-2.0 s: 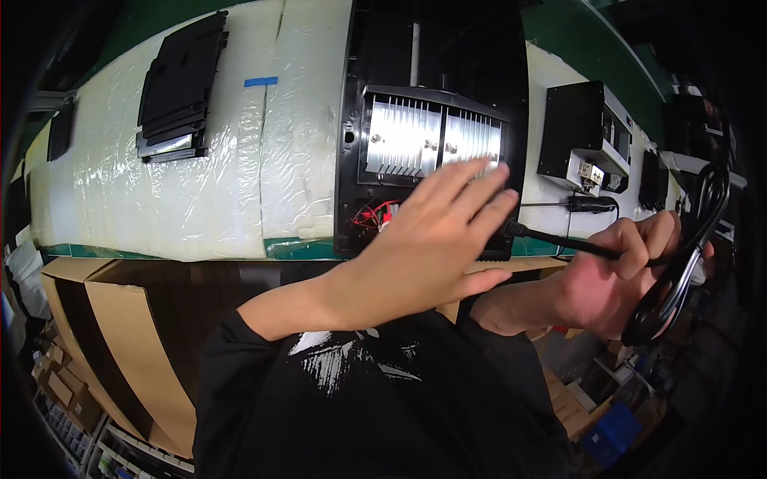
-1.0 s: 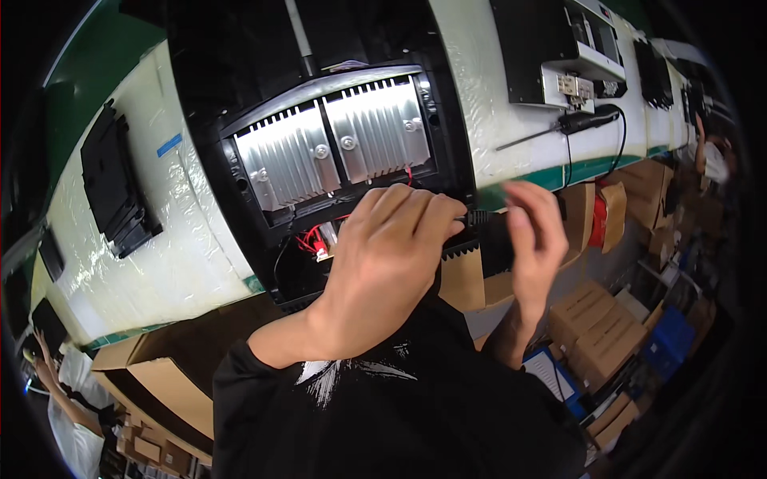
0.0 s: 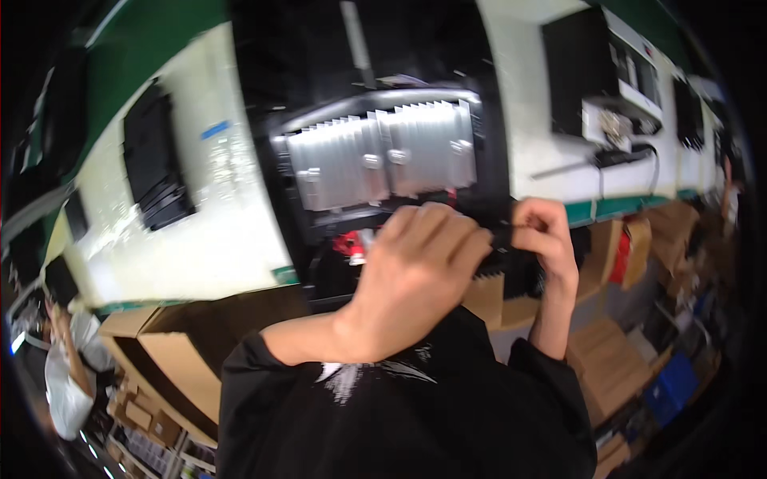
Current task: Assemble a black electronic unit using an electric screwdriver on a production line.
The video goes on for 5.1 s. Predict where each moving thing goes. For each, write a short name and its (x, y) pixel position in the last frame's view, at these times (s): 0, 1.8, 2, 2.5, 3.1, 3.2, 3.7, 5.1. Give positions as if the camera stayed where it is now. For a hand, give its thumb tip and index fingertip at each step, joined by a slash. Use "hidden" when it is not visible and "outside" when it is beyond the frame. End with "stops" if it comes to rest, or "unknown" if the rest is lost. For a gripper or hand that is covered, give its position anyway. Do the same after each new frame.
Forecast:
black electronic unit housing with heat sinks: (374, 117) (387, 104) stops
black plastic divider panel: (153, 150) (391, 21) (384, 28) (376, 37) (374, 61) (372, 60) (397, 60) (383, 66)
black electric screwdriver: (621, 157) (621, 157) (621, 157) (621, 157) (621, 157) (621, 157) (621, 157) (730, 299)
left hand: (472, 252)/(481, 237) (238, 56)/(248, 24) (234, 68)/(243, 36) (228, 78)/(232, 48) (202, 94)/(186, 46) (248, 84)/(234, 21) (344, 73)/(371, 51) (276, 100)/(303, 55)
right hand: (513, 238)/(518, 230) (497, 62)/(516, 32) (485, 66)/(503, 35) (477, 54)/(497, 30) (454, 69)/outside (463, 63)/(498, 0) (457, 63)/(452, 45) unknown

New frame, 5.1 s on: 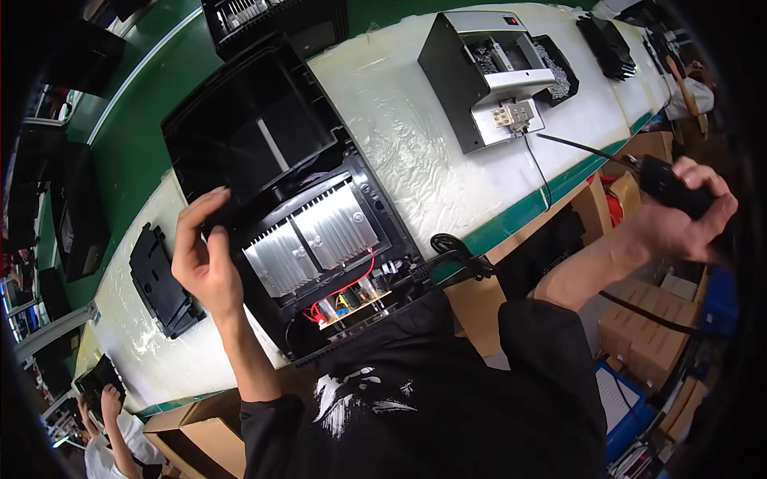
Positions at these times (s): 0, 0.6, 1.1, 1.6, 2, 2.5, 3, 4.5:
black electronic unit housing with heat sinks: (291, 206) (293, 206) (303, 209) (312, 203) (311, 209) (314, 216) (316, 223) (306, 203)
black plastic divider panel: (278, 182) (275, 185) (282, 177) (283, 167) (279, 168) hidden hidden (280, 167)
black electric screwdriver: (681, 194) (656, 133) (601, 37) (663, 175) (667, 325) (604, 315) (609, 298) (672, 155)
left hand: (221, 233)/(223, 199) (255, 298)/(221, 242) (257, 290)/(229, 249) (264, 277)/(252, 262) (261, 279)/(255, 271) (260, 276)/(257, 272) (260, 276)/(253, 279) (255, 286)/(240, 277)
right hand: (730, 216)/(705, 160) (709, 157)/(658, 102) (615, 5)/outside unknown

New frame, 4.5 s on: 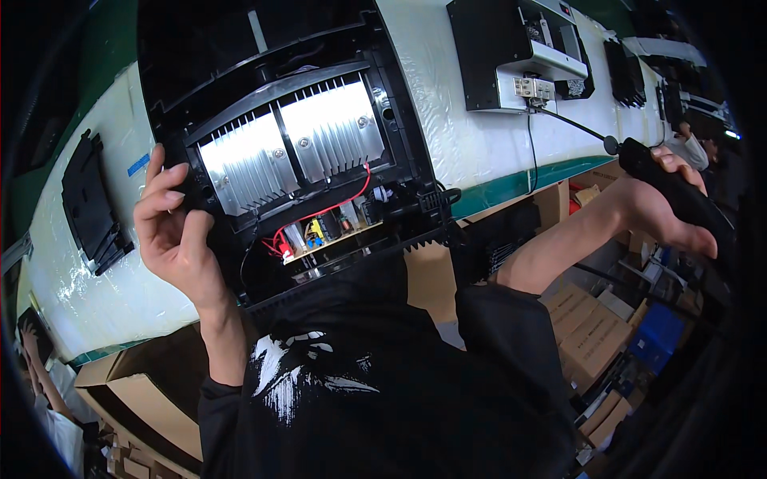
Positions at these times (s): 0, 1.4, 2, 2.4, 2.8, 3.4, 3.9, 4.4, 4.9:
black electronic unit housing with heat sinks: (282, 114) (277, 132) (255, 143) (252, 146) (248, 147) (240, 144) (254, 121) (251, 180) (257, 174)
black plastic divider panel: (264, 62) (247, 71) hidden hidden hidden hidden (230, 79) (242, 147) (252, 152)
black electric screwdriver: (671, 189) (708, 385) (390, 460) (318, 462) (290, 448) (249, 466) outside (710, 265) (674, 175)
left hand: (194, 212)/(177, 196) (220, 194)/(217, 194) (224, 193)/(225, 191) (228, 193)/(226, 190) (229, 191)/(222, 188) (234, 187)/(208, 182) (227, 188)/(170, 121) (194, 275)/(140, 196) (194, 284)/(142, 205)

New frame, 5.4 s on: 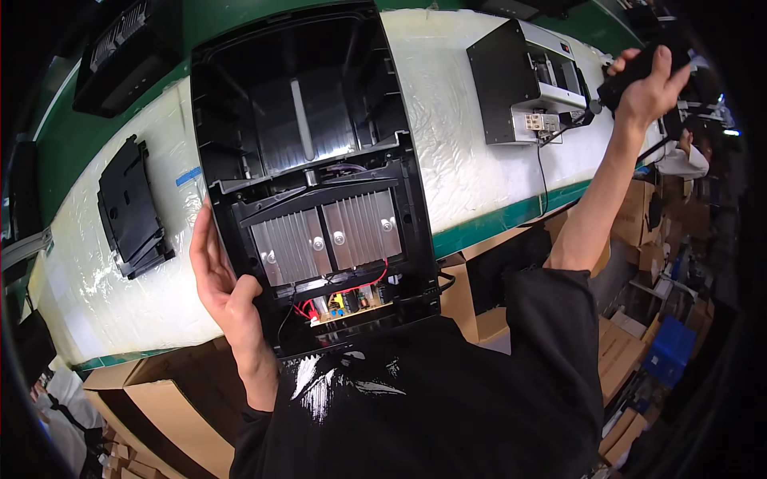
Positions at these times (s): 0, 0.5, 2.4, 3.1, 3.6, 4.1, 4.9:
black electronic unit housing with heat sinks: (314, 186) (312, 187) (331, 186) (335, 189) (333, 189) (327, 185) (326, 187)
black plastic divider panel: (308, 166) (308, 168) (328, 164) (330, 166) (328, 165) (323, 164) (322, 169)
black electric screwdriver: (641, 72) (676, 159) hidden (534, 96) (519, 88) (695, 211) (658, 130)
left hand: (250, 285)/(206, 208) (248, 287)/(204, 209) (276, 287)/(252, 242) (276, 291)/(248, 253) (273, 290)/(246, 247) (271, 287)/(242, 243) (266, 290)/(239, 242)
right hand: (662, 52)/(661, 48) (707, 191)/(676, 133) unknown

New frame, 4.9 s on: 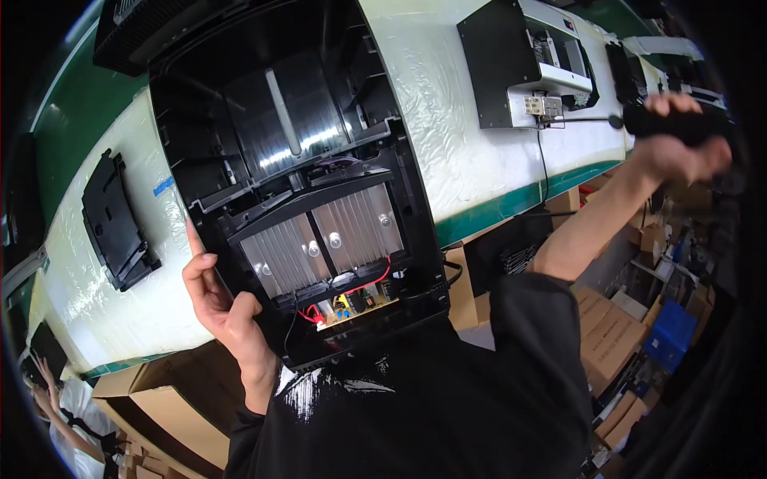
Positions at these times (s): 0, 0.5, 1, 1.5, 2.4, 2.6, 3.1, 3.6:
black electronic unit housing with heat sinks: (300, 189) (292, 191) (288, 260) (337, 218) (400, 228) (399, 229) (416, 228) (423, 215)
black plastic divider panel: (294, 170) (284, 164) (302, 239) (368, 181) (436, 191) (436, 192) (452, 188) (463, 184)
black electric screwdriver: (674, 125) (701, 121) hidden hidden hidden hidden hidden hidden
left hand: (245, 300)/(212, 256) (233, 285)/(205, 230) (203, 236)/(218, 177) (236, 208)/(264, 120) (282, 210)/(324, 107) (281, 213)/(327, 112) (279, 221)/(301, 151) (281, 206)/(285, 142)

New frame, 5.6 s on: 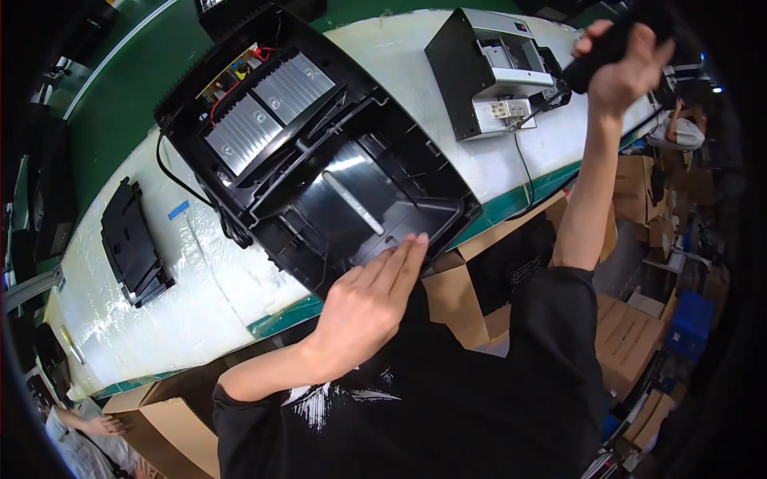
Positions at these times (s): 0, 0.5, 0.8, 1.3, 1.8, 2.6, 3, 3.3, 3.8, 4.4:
black electronic unit housing with heat sinks: (309, 153) (303, 162) (299, 158) (297, 159) (304, 161) (301, 165) (298, 168) (291, 170) (298, 167) (312, 154)
black plastic divider panel: (314, 156) (302, 158) (289, 155) (285, 152) (288, 146) (286, 146) (286, 148) (278, 148) (287, 147) (295, 135)
black electric screwdriver: (614, 46) (640, 110) (575, 41) (627, 119) (666, 248) (576, 241) (551, 235) (556, 247) (694, 240) (639, 86)
left hand: (388, 291)/(415, 236) (356, 308)/(390, 261) (348, 306)/(377, 264) (350, 304)/(373, 261) (348, 303)/(370, 257) (350, 299)/(371, 258) (352, 294)/(375, 259) (351, 303)/(372, 257) (353, 302)/(350, 283) (376, 287)/(371, 264)
right hand: (648, 34)/(628, 16) (687, 133)/(627, 77) outside unknown

